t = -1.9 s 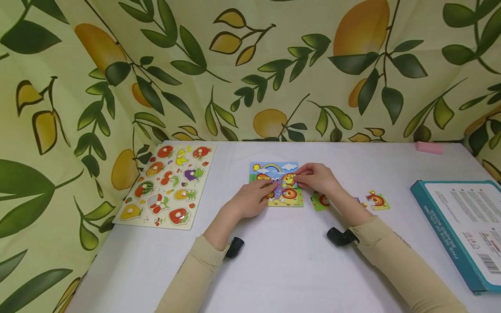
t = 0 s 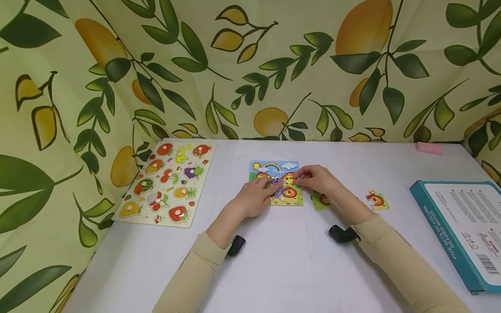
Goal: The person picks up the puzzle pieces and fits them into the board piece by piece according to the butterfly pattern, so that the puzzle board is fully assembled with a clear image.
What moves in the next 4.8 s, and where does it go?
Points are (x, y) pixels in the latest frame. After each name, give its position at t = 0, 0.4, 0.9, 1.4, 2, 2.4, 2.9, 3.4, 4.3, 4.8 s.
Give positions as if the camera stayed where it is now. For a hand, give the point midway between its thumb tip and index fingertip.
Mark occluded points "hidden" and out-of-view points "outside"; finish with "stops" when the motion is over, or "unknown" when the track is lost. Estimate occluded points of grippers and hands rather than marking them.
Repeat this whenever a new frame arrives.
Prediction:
green corner puzzle piece with orange wing: (319, 201) (319, 201) (320, 200) (290, 194) (261, 193) stops
left hand: (280, 190) (281, 191) (277, 188) (256, 198) (255, 198) (257, 197) (257, 200) (257, 201) (257, 201) (265, 200)
right hand: (298, 181) (303, 182) (327, 204) (297, 192) (266, 190) (266, 191) (266, 191) (265, 190) (265, 192) (268, 194)

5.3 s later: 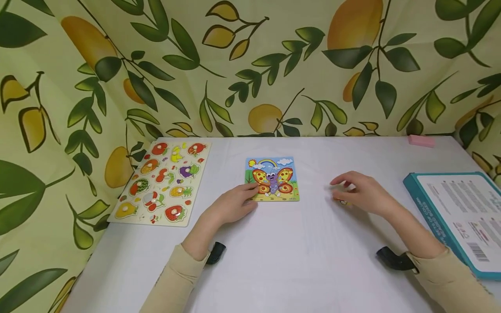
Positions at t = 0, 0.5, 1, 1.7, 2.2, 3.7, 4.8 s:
purple butterfly body puzzle piece: (344, 201) (347, 197) (283, 192) (271, 190) stops
right hand: (336, 192) (355, 199) (295, 185) (277, 183) (276, 184) (276, 185) (287, 188)

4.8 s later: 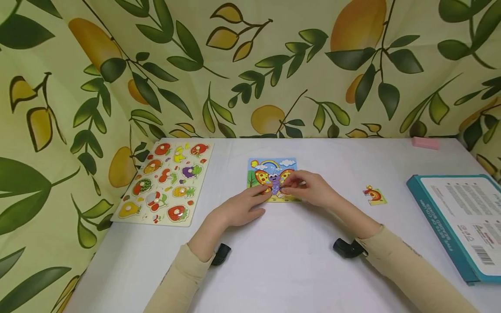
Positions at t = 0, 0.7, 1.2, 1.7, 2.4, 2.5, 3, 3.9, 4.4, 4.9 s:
yellow-green corner puzzle piece with orange wing: (375, 196) (375, 194) (376, 193) (319, 187) (289, 187) (289, 186) (288, 190) stops
right hand: (290, 189) (379, 197) (376, 194) (323, 184) (297, 184) (297, 184) (297, 186) (296, 187) (296, 186) (294, 182)

